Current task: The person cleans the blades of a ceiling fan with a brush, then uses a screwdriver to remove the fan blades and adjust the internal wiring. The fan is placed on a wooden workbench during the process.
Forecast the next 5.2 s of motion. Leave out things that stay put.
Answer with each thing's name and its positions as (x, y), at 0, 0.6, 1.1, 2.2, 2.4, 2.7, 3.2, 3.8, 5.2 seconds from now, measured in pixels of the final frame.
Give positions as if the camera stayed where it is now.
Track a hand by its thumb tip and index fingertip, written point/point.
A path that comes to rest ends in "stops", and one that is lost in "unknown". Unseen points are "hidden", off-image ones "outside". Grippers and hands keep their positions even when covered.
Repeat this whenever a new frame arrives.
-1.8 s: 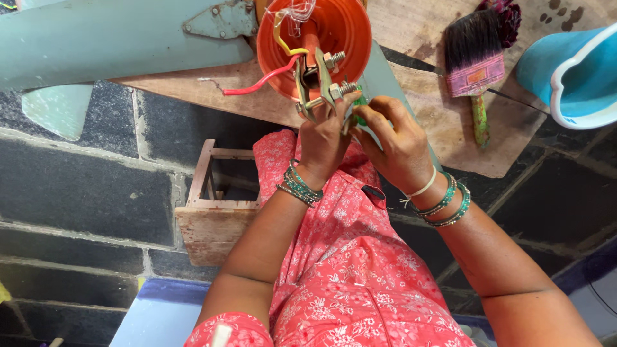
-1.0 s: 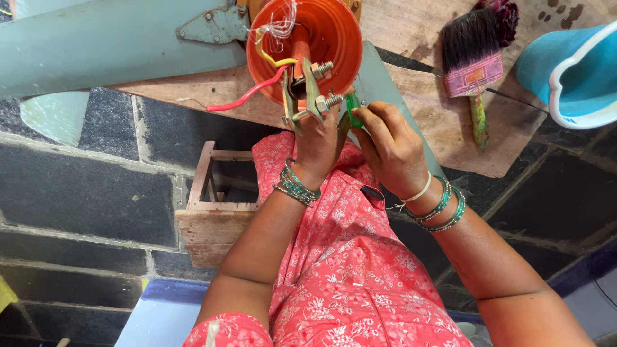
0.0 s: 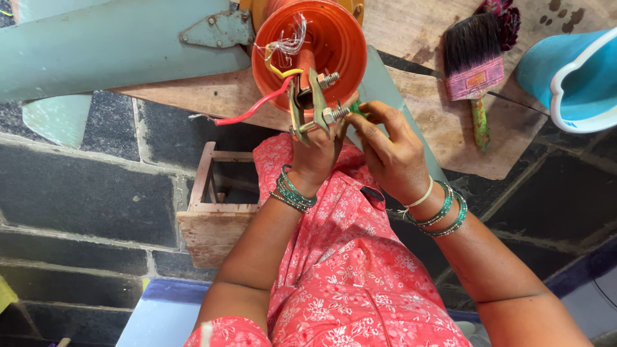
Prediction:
green-handled screwdriver: (354, 108) (359, 106) (358, 110) (339, 128) (328, 135) (318, 137) (307, 133) (308, 131) (416, 101)
left hand: (345, 116)/(349, 101) (347, 118)/(358, 95) (350, 118)/(354, 98) (339, 124)/(334, 131) (338, 125)/(329, 128) (334, 130)/(331, 122) (320, 133)/(311, 115) (322, 132)/(312, 126) (425, 106)/(417, 97)
right hand: (366, 135)/(354, 115) (368, 137)/(352, 118) (363, 134)/(356, 120) (334, 66)/(345, 45) (337, 63)/(345, 39) (333, 64)/(344, 39) (336, 64)/(350, 45) (331, 60)/(340, 46) outside

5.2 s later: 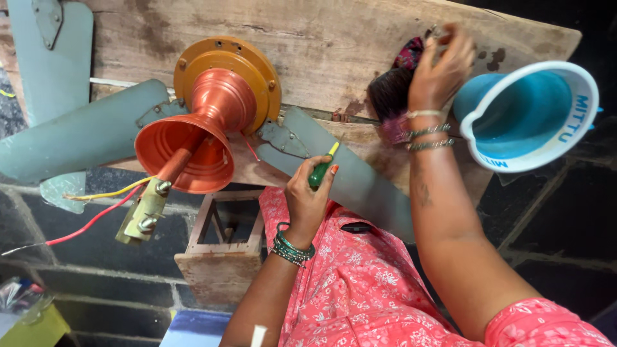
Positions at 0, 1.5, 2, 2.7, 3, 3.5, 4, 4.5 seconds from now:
green-handled screwdriver: (326, 162) (291, 193) (288, 161) (275, 153) (251, 170) (254, 168) (240, 186) (237, 180)
left hand: (334, 166)/(327, 158) (286, 183)/(286, 161) (286, 154)/(287, 133) (287, 157)/(293, 137) (274, 164)/(290, 154) (255, 154)/(279, 156) (251, 184)/(225, 169) (255, 176)/(231, 161)
right hand: (430, 40)/(443, 30) (295, 216)/(291, 203) (288, 183)/(283, 172) (261, 173)/(260, 166) (270, 176)/(252, 171) (254, 191)/(240, 182) (247, 191)/(227, 182) (235, 194)/(223, 187)

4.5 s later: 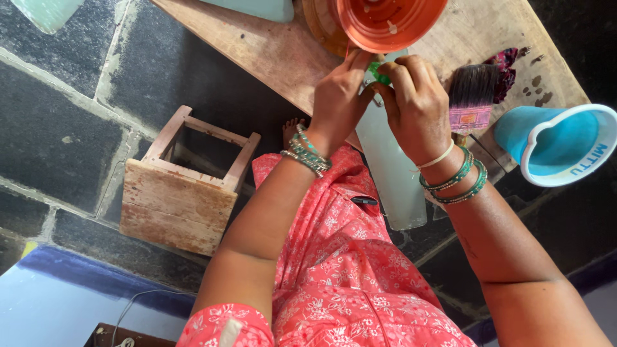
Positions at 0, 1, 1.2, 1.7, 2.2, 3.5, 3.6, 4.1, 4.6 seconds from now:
green-handled screwdriver: (378, 71) (372, 79) (377, 72) (379, 66) (386, 73) (383, 79) (382, 80) (380, 81) (352, 60)
left hand: (376, 83)/(376, 50) (371, 86)/(381, 53) (372, 78)/(377, 53) (370, 83)/(376, 44) (380, 80)/(378, 60) (379, 88)/(382, 65) (383, 89)/(380, 63) (375, 83)/(373, 61) (351, 75)/(345, 66)
right hand: (378, 83)/(383, 66) (384, 89)/(372, 70) (383, 87)/(387, 68) (385, 80)/(386, 72) (383, 79)/(390, 64) (384, 87)/(390, 71) (383, 86)/(387, 72) (380, 86)/(376, 72) (373, 68)/(378, 54)

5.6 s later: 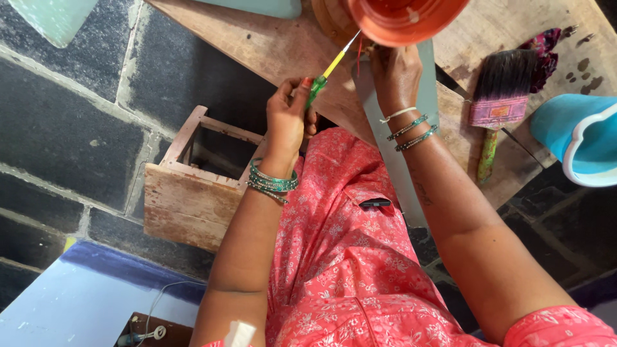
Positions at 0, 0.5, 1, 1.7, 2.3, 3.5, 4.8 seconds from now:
green-handled screwdriver: (326, 74) (302, 89) (342, 81) (342, 81) (340, 82) (331, 99) (301, 108)
grey-blue fan blade: (390, 140) (382, 140) (385, 134) (386, 137) (402, 131) (401, 132) (409, 117)
left hand: (307, 80)/(314, 85) (331, 98)/(331, 106) (363, 98)/(364, 105) (364, 97)/(365, 107) (362, 95)/(359, 104) (353, 113)/(347, 120) (323, 124)/(320, 115)
right hand: (379, 50)/(386, 43) (381, 51)/(378, 43) (381, 49)/(391, 47) (379, 52)/(386, 38) (425, 48)/(431, 40) (430, 113)/(437, 103) (392, 149)/(415, 89)

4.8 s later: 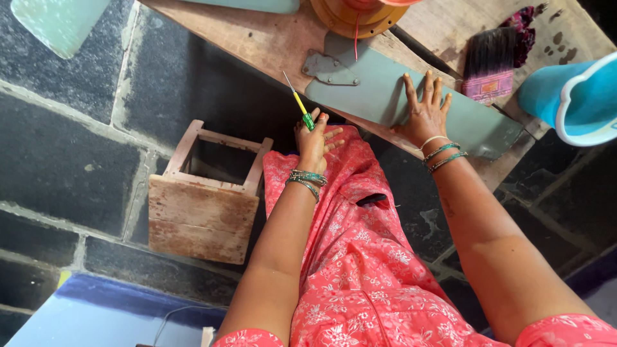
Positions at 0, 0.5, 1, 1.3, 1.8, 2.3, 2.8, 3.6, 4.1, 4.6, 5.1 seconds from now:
green-handled screwdriver: (300, 103) (290, 105) (290, 97) (298, 94) (305, 100) (291, 135) (239, 187) (349, 92) outside outside outside
grey-blue fan blade: (405, 99) (383, 107) (370, 105) (386, 94) (404, 99) (410, 113) stops
left hand: (323, 116)/(318, 109) (316, 116)/(309, 109) (314, 106)/(312, 108) (323, 104)/(314, 97) (328, 119)/(330, 116) (303, 179)/(308, 171) (199, 185)/(214, 170) (231, 68)/(252, 74) outside outside outside
right hand: (391, 134)/(407, 73) (370, 149)/(381, 91) (356, 149)/(368, 92) (373, 137)/(384, 78) (381, 120)/(387, 100) (288, 163)/(280, 153) (269, 206)/(252, 192) (382, 118)/(365, 77) (350, 21)/outside outside outside

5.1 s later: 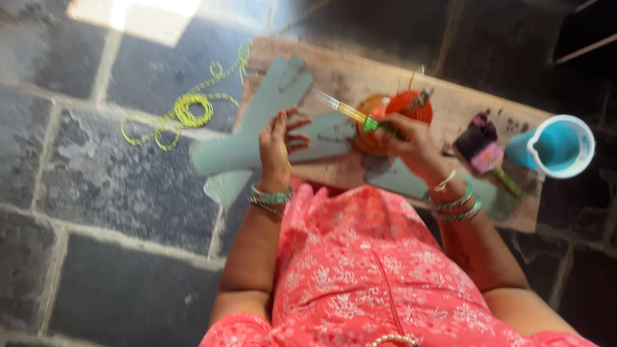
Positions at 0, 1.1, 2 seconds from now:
green-handled screwdriver: (361, 117) (366, 141) (359, 141)
left hand: (280, 114)/(295, 112) (349, 147)/(357, 155) (359, 147)/(367, 155)
right hand: (377, 134)/(375, 121) (372, 154)/(373, 156) (360, 138)/(363, 147)

